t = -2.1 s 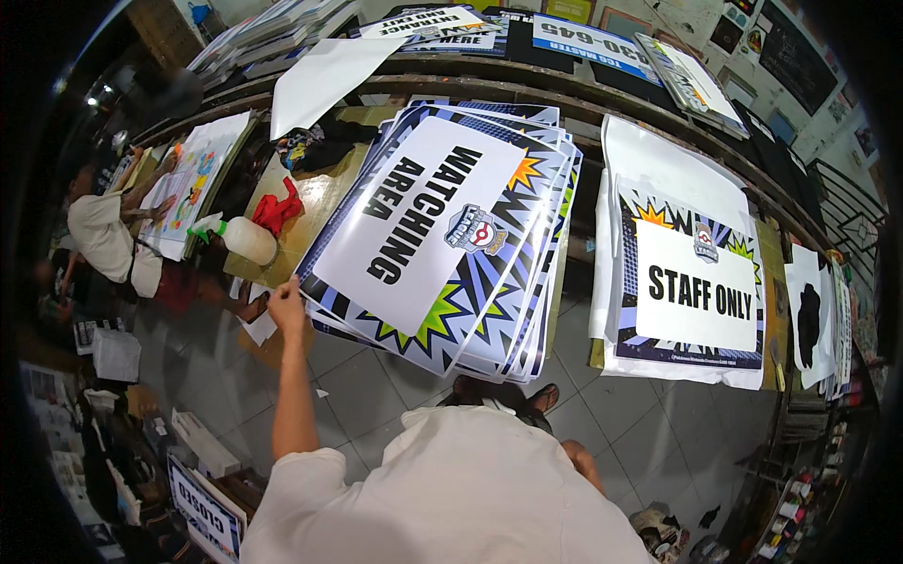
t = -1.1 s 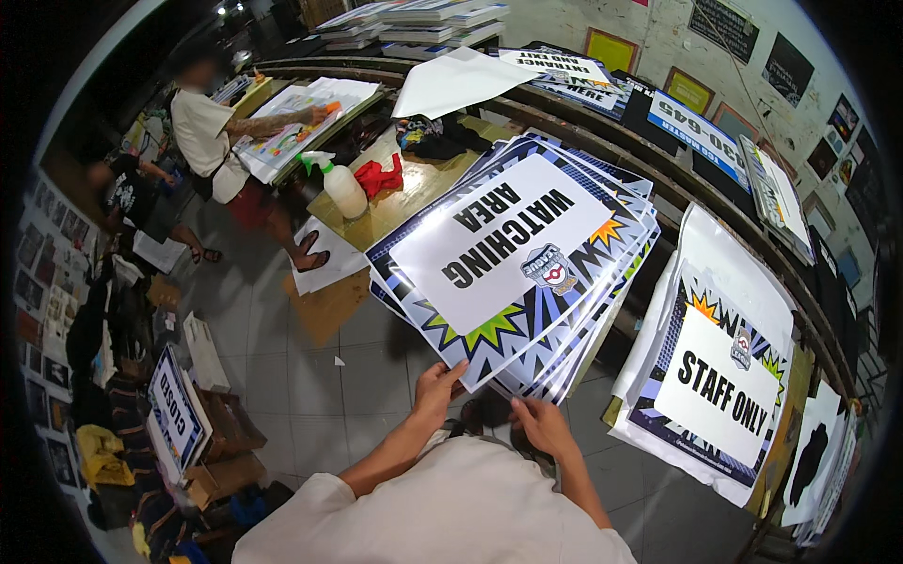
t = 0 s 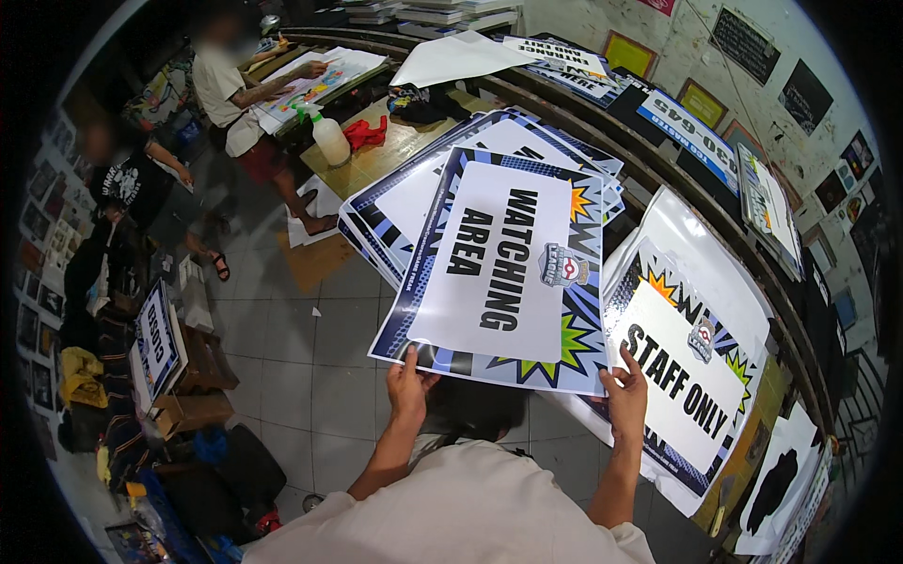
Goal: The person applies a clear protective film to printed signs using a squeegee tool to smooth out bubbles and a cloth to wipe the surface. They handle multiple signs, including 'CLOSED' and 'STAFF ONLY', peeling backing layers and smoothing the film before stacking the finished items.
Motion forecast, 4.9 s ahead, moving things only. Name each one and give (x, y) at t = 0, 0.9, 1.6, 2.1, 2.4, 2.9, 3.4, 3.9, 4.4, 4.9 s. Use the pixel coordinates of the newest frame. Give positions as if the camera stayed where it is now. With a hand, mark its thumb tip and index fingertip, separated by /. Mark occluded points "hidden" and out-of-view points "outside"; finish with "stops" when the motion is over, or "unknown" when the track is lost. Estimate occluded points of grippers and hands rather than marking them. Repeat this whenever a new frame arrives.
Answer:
WATCHING AREA printed adhesive sign: (501, 262) (481, 244) (488, 215) (502, 218) (504, 231) stops
left hand: (410, 346)/(417, 344) (376, 322)/(355, 303) (373, 323)/(373, 313) (469, 272)/(472, 270) (501, 296)/(509, 290) (494, 314)/(508, 303) stops
right hand: (602, 374)/(620, 350) (592, 308)/(601, 287) (557, 133)/(562, 120) (486, 291)/(493, 285) (514, 307)/(520, 299) (510, 319)/(516, 308) (512, 320)/(516, 311) (510, 321)/(514, 313) stops

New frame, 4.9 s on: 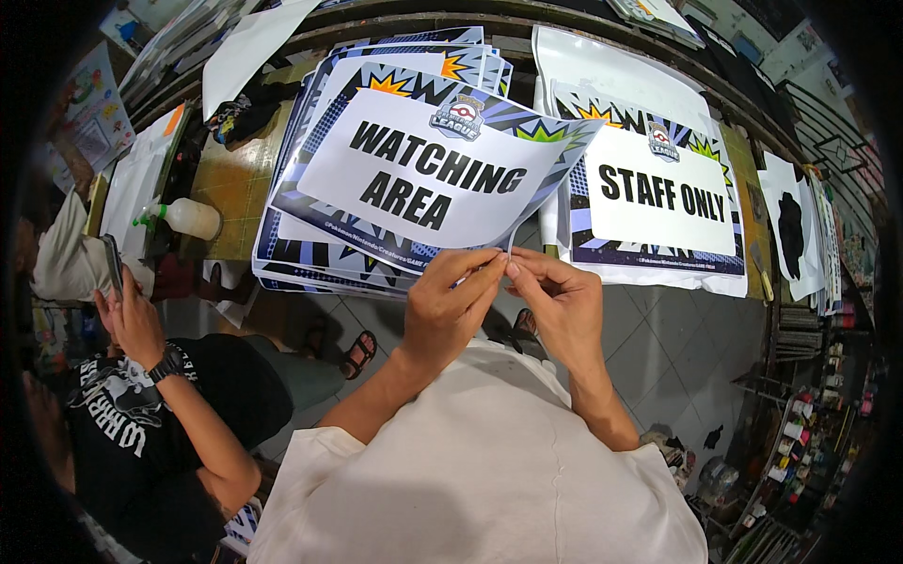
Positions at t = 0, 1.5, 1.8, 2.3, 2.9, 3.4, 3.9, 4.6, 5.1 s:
WATCHING AREA printed adhesive sign: (425, 173) (432, 188) (433, 190) (434, 190) (434, 188) (435, 190) (435, 190) (431, 188) (427, 183)
left hand: (493, 276)/(504, 259) (496, 287)/(509, 272) (496, 288)/(508, 272) (503, 287)/(511, 271) (505, 288)/(513, 272) (506, 291)/(515, 273) (507, 291)/(514, 274) (500, 281)/(503, 275) (485, 268)/(484, 264)
right hand: (513, 267)/(508, 258) (515, 277)/(508, 269) (515, 277)/(509, 267) (519, 283)/(514, 271) (521, 283)/(518, 275) (523, 285)/(520, 280) (520, 284)/(521, 283) (509, 285)/(512, 287) (510, 292)/(508, 292)

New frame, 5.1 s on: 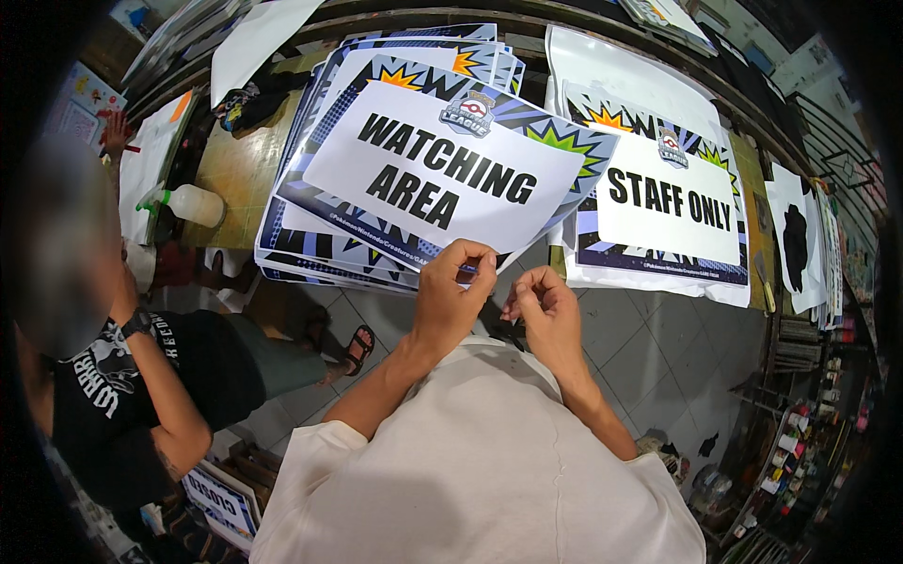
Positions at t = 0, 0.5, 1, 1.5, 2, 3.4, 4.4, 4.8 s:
WATCHING AREA printed adhesive sign: (436, 171) (430, 166) (409, 173) (396, 175) (417, 163) (458, 164) (448, 183) (442, 176)
left hand: (491, 259)/(491, 256) (506, 268)/(505, 264) (515, 274)/(509, 258) (500, 255)/(492, 252) (522, 231)/(516, 234) (576, 251)/(561, 257) (517, 257)/(529, 278) (525, 261)/(539, 268)
right hand: (516, 286)/(514, 286) (518, 270)/(514, 273) (526, 265)/(526, 272) (520, 260)/(521, 267) (548, 274)/(551, 282) (567, 274)/(574, 254) (549, 230)/(550, 235) (550, 202)/(552, 212)

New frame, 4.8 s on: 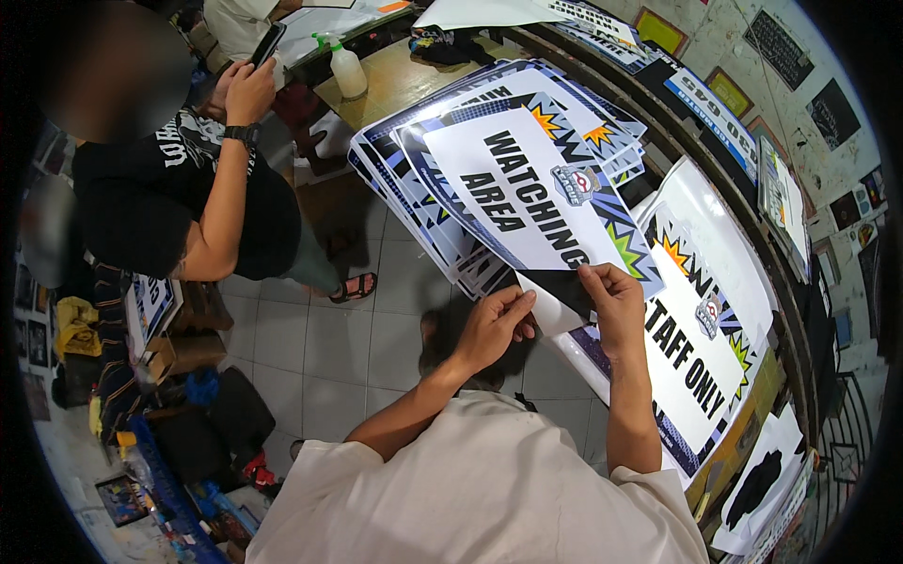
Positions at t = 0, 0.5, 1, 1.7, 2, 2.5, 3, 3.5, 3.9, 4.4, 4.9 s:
left hand: (531, 295)/(537, 311) (553, 304)/(555, 320) (558, 315)/(550, 329) (533, 249)/(529, 274) (528, 254)/(540, 268) (530, 264)/(537, 290) (530, 277)/(535, 303) (532, 288)/(533, 314) (531, 293)/(528, 310) (480, 227)/(490, 243) (469, 221)/(477, 228)
right hand: (581, 269)/(577, 279) (624, 262)/(617, 272) (641, 268)/(632, 277) (633, 271)/(624, 281) (642, 272)/(629, 272) (652, 267)/(639, 264) (655, 262)/(644, 260) (658, 267)/(649, 265) (668, 268)/(656, 266) (657, 285)/(644, 281) (646, 279)/(634, 277)

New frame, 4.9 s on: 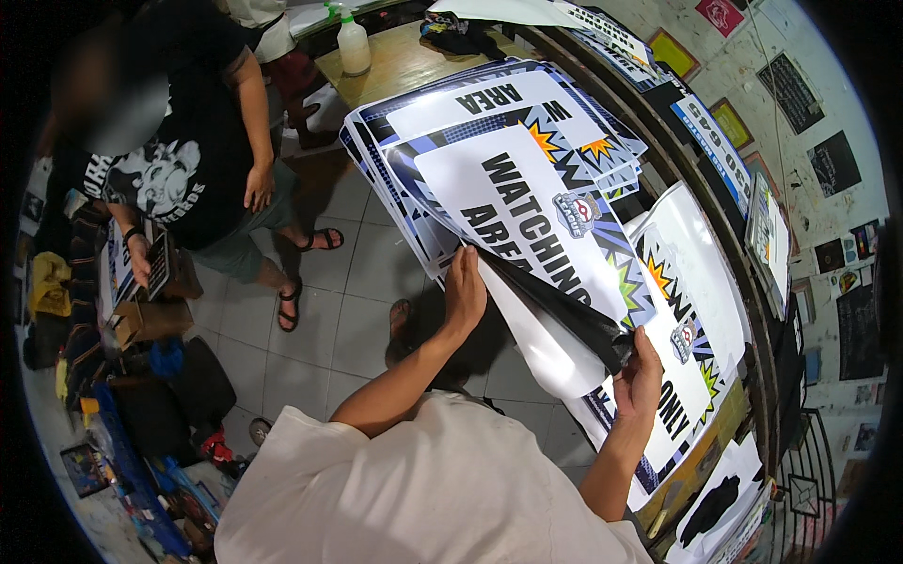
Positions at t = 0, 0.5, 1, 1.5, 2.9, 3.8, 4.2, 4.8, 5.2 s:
WATCHING AREA printed adhesive sign: (531, 237) (533, 253) (528, 254) (534, 255) (534, 247) (534, 242) stops
left hand: (471, 246)/(476, 249) (476, 269)/(479, 284) (478, 279)/(484, 280) (482, 285)/(484, 297) (482, 291)/(483, 305) (477, 290)/(475, 304) (476, 292)/(473, 306) (475, 294)/(472, 307) (452, 230)/(449, 244)
right hand: (643, 329)/(631, 323) (639, 337)/(648, 321) (473, 269)/(485, 264) (490, 262)/(497, 266) (514, 250)/(526, 266) (517, 241)/(524, 255) (521, 239)/(525, 251) (523, 241)/(530, 256) (503, 250)/(511, 258)

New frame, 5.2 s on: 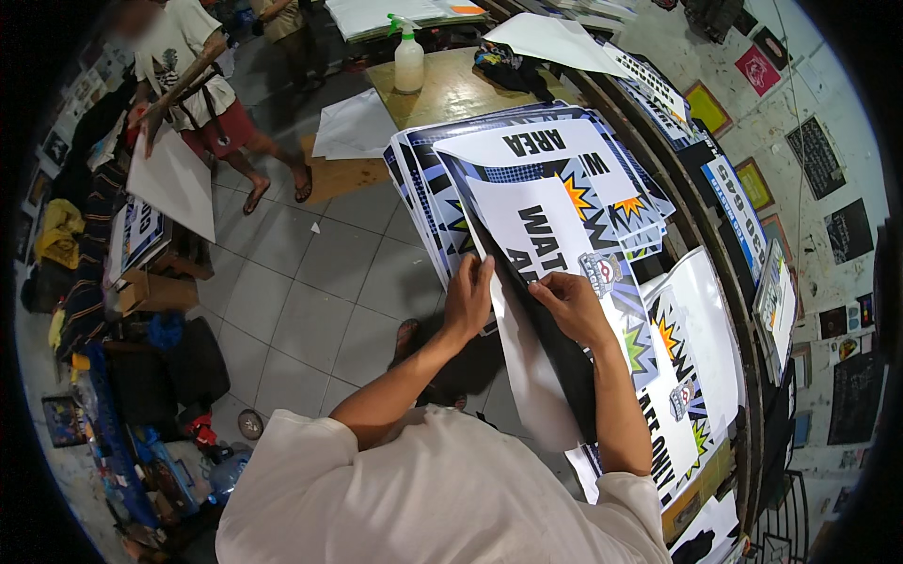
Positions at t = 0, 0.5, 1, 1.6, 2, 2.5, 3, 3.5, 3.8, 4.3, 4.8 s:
WATCHING AREA printed adhesive sign: (556, 279) (555, 272) (548, 283) (540, 289) stops
left hand: (487, 261)/(482, 273) (470, 200)/(469, 212) (472, 211)/(470, 225) (461, 223)/(462, 233) (452, 221)/(451, 231) (454, 198)/(455, 213) (447, 199)/(449, 215) (449, 184)/(448, 194) (445, 180)/(446, 189) (444, 173)/(447, 183) (445, 172)/(446, 185)
right hand: (532, 286)/(537, 295) (534, 291)/(543, 299) (519, 233)/(527, 240) (469, 203)/(474, 208) (467, 210)/(472, 212) (470, 209)/(474, 209) (475, 206)/(479, 212) (469, 210)/(473, 209) (474, 207)/(478, 211) (470, 210)/(474, 211) (476, 208)/(480, 218)

